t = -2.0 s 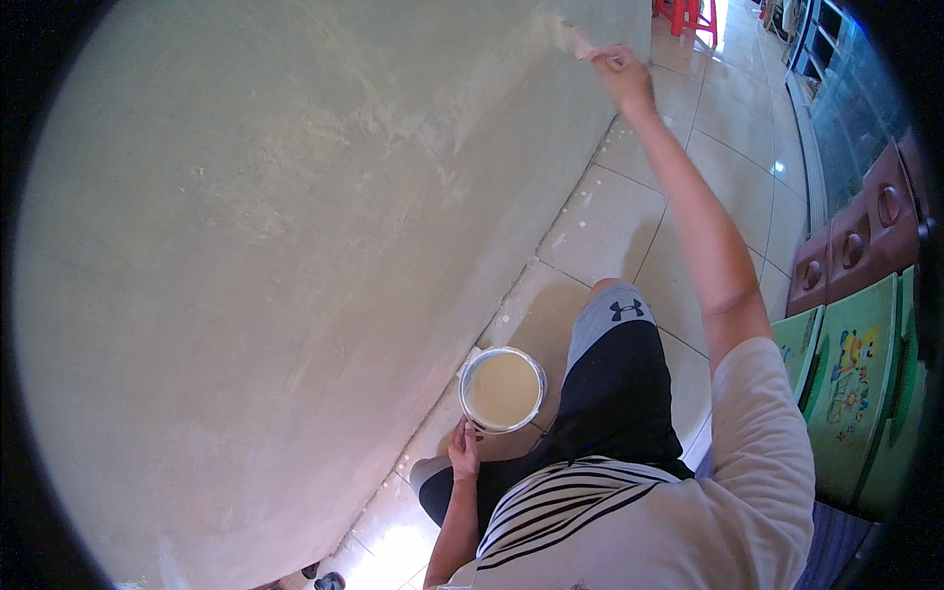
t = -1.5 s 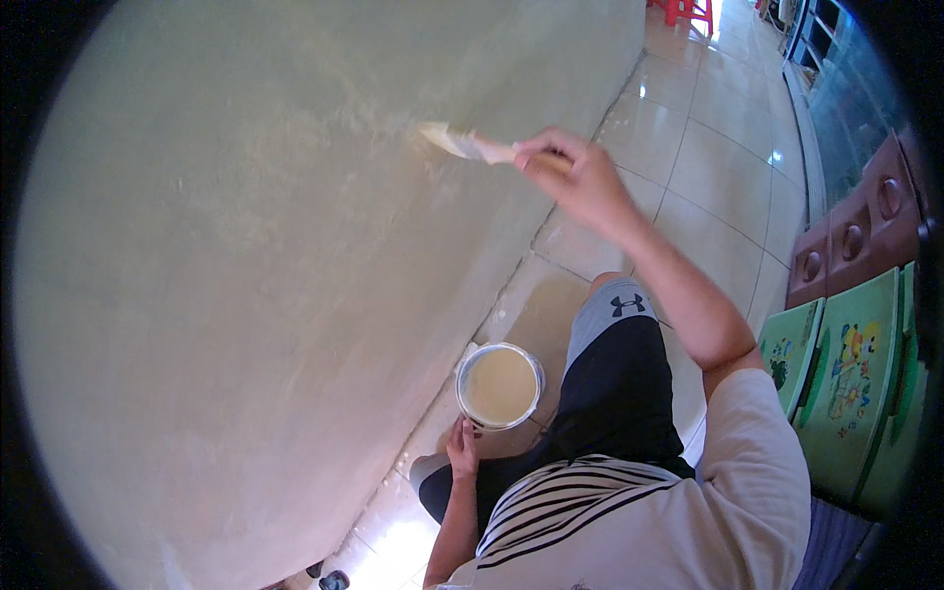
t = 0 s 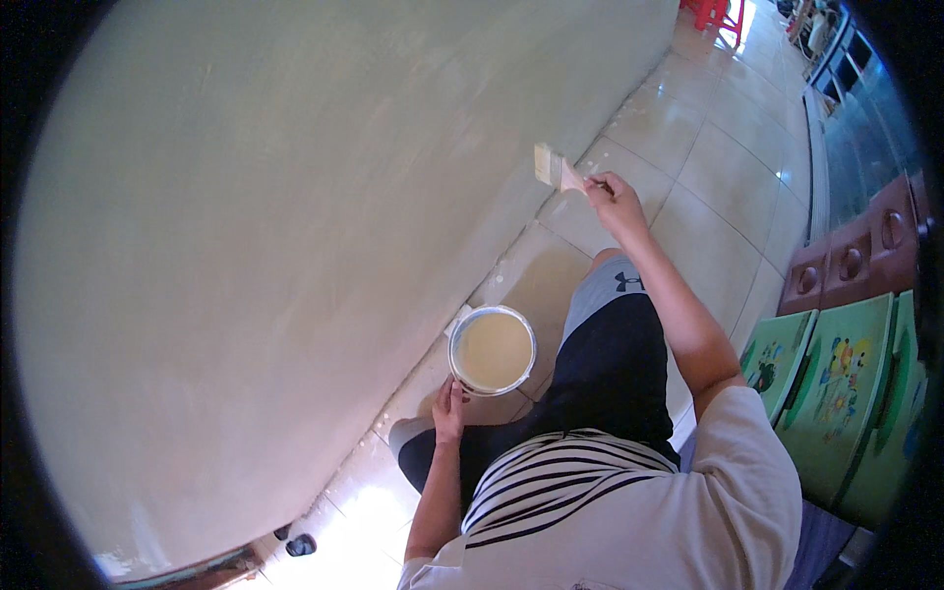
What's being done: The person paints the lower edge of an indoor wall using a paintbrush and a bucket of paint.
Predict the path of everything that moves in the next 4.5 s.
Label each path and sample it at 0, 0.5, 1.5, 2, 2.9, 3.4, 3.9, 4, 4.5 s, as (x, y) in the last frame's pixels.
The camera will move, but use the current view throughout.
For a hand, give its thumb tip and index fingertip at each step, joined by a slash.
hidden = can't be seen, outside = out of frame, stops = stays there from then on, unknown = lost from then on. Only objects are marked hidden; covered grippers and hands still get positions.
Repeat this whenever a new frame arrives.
wooden-handled paintbrush: (568, 176) (504, 331) (501, 339) (499, 343) (483, 353) (454, 397) (441, 416) (438, 419) (434, 410)
white paint bucket: (493, 351) (494, 351) (494, 349) (493, 351) (494, 356) (463, 403) (453, 419) stops
left hand: (457, 383)/(456, 374) (458, 383)/(458, 372) (463, 384)/(462, 373) (466, 386)/(464, 378) (463, 387)/(467, 385) (429, 427)/(435, 424) (420, 439)/(424, 433) (418, 439)/(421, 432) (412, 434)/(416, 426)
right hand: (588, 185)/(589, 186) (515, 322)/(520, 318) (498, 335)/(506, 332) (502, 334)/(507, 331) (480, 343)/(485, 339) (450, 395)/(456, 388) (441, 405)/(444, 401) (440, 409)/(443, 406) (436, 402)/(436, 398)

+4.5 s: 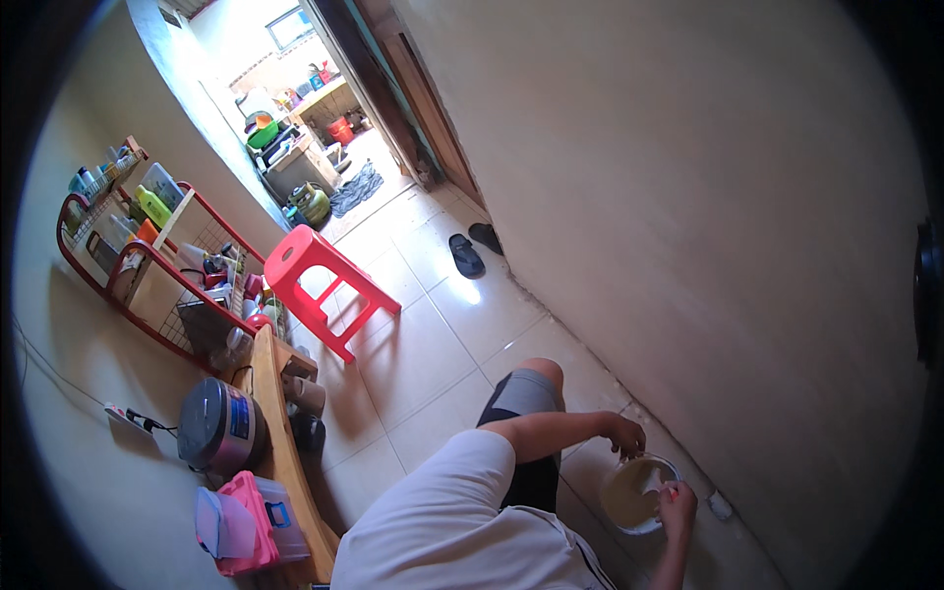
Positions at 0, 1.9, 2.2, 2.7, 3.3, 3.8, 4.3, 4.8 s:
wooden-handled paintbrush: (656, 484) (648, 499) (635, 498) (663, 503) (753, 493) (732, 467) (752, 489) (714, 455)
white paint bucket: (640, 494) (636, 490) (626, 480) stops
left hand: (636, 457)/(638, 457) (630, 457)/(630, 458) (618, 445)/(619, 447) (613, 441)/(611, 441) (617, 436)/(610, 440) stops
right hand: (666, 489)/(667, 487) (662, 506)/(657, 510) (651, 520)/(644, 520) (655, 537)/(657, 527) (737, 522)/(743, 516) (706, 476)/(725, 471) (739, 512)/(740, 506) (691, 462)/(707, 459)

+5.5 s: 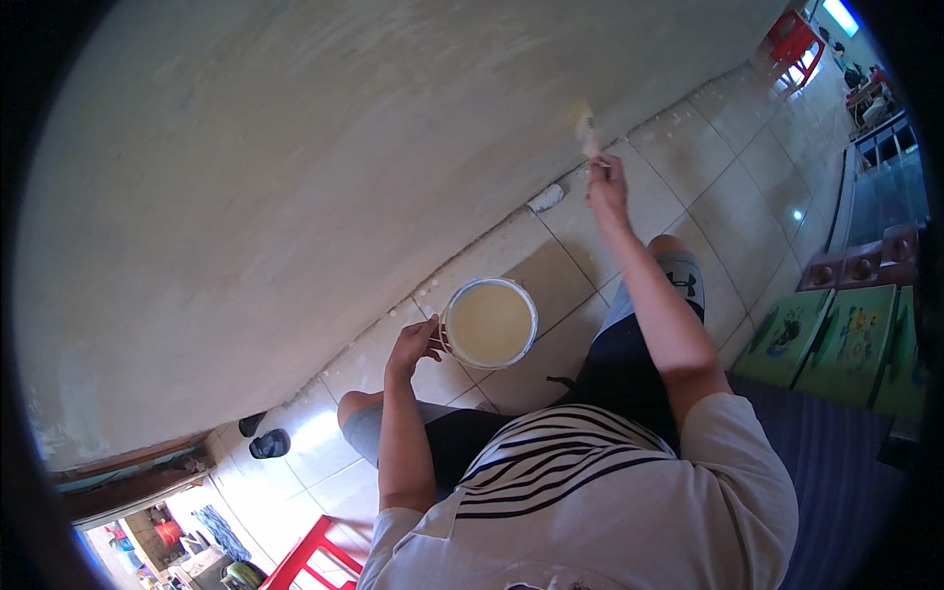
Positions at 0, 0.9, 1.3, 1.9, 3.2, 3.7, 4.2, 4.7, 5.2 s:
wooden-handled paintbrush: (590, 139) (600, 131) (411, 237) (602, 115) (482, 272) (490, 317) (491, 312) (501, 304) (513, 301)
left hand: (436, 316)/(446, 331) (436, 313)/(446, 330) (432, 312)/(439, 333) (587, 324)/(596, 341) (607, 339)/(618, 347) (562, 395)/(557, 389) (424, 316)/(427, 333) (432, 304)/(442, 319) (436, 305)/(443, 320)
right hand: (587, 163)/(589, 159) (601, 158)/(603, 150) (436, 273)/(439, 250) (599, 145)/(602, 137) (510, 281)/(511, 268) (502, 325)/(501, 319) (501, 318)/(506, 320) (523, 284)/(523, 293) (546, 282)/(539, 290)

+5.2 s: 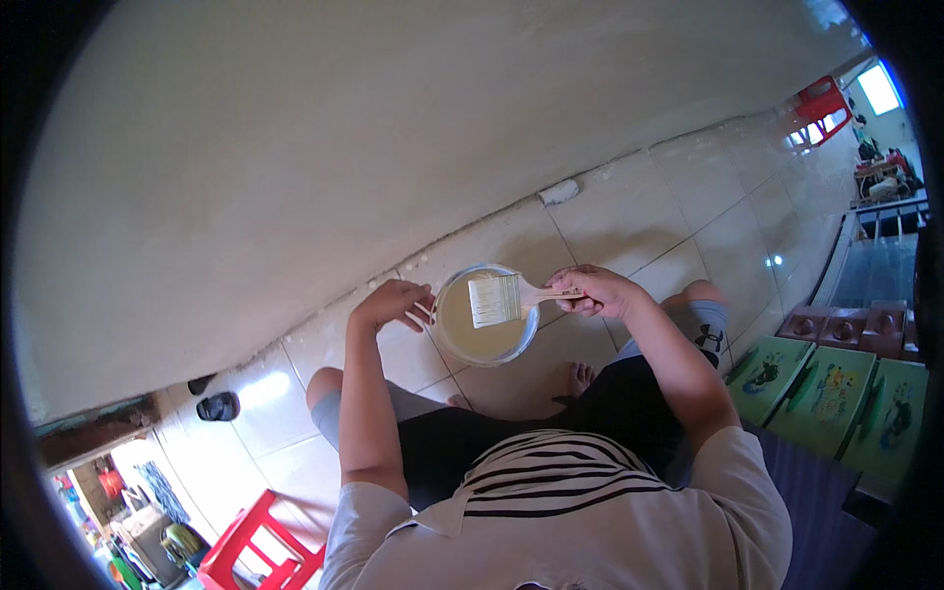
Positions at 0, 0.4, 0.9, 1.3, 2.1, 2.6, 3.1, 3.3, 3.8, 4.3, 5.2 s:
wooden-handled paintbrush: (519, 296) (544, 181) (627, 126) (416, 212) (407, 209) (682, 96) (371, 221) (421, 184) (640, 102) (481, 262) (499, 307)
white paint bucket: (485, 316) (485, 316) (485, 315) (472, 329) (499, 306) (485, 314) (494, 308) (482, 321) stops
left hand: (429, 286)/(433, 303) (427, 285)/(429, 303) (434, 290)/(434, 304) (435, 287)/(436, 302) (435, 284)/(438, 295) (432, 285)/(434, 303) (414, 274)/(427, 282) (430, 280)/(434, 297) (434, 283)/(434, 302) stops
right hand: (560, 283)/(548, 290) (599, 208)/(584, 200) (629, 167)/(631, 155) (480, 255)/(478, 236) (440, 278)/(447, 238) (705, 133)/(695, 124) (410, 293)/(417, 251) (487, 233)/(481, 215) (630, 150)/(640, 136) (517, 303)/(516, 285) (518, 305)/(515, 302)

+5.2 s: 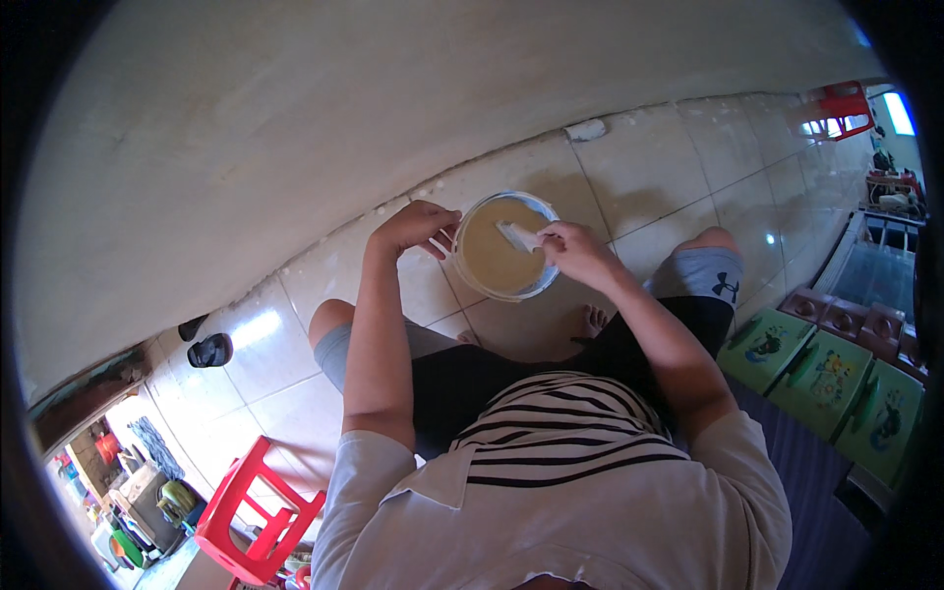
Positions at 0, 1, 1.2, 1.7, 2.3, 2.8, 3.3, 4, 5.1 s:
wooden-handled paintbrush: (525, 239) (502, 216) (507, 225) (561, 216) (760, 54) (436, 80) (719, 37) (243, 196) (231, 154)
right hand: (546, 238)/(541, 235) (513, 234)/(510, 223) (529, 232)/(526, 228) (613, 226)/(593, 227) (791, 112)/(776, 93) (456, 222)/(487, 111) (779, 108)/(740, 76) (319, 334)/(306, 199) (381, 308)/(354, 133)

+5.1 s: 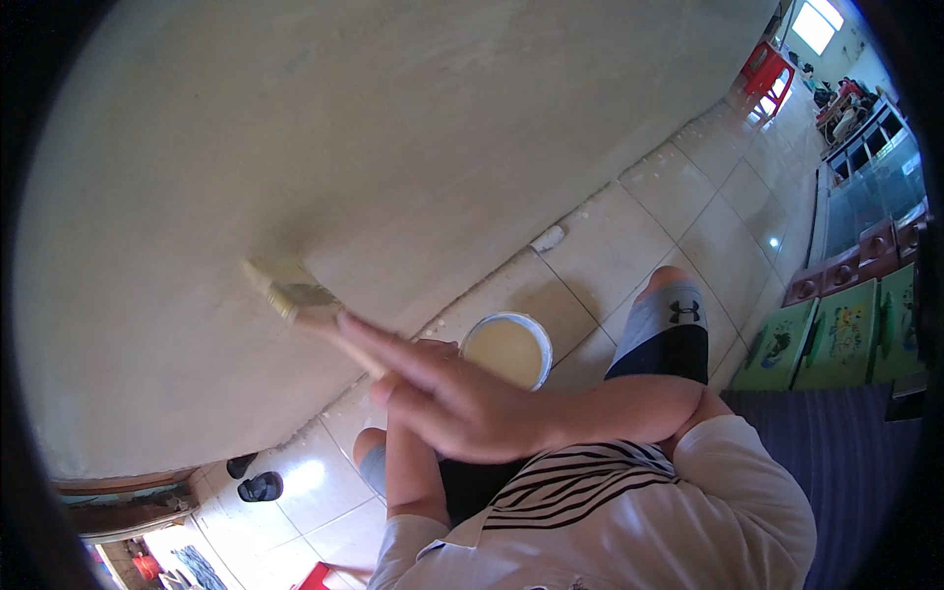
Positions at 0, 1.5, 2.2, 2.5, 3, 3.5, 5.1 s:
wooden-handled paintbrush: (311, 314) (593, 172) (310, 360) (527, 216) (362, 320) (470, 241) (405, 317)
right hand: (392, 379)/(366, 301) (599, 215)/(591, 188) (356, 392)/(342, 360) (564, 247)/(550, 227) (355, 391)/(370, 339) (522, 258)/(505, 246) (426, 368)/(431, 334)

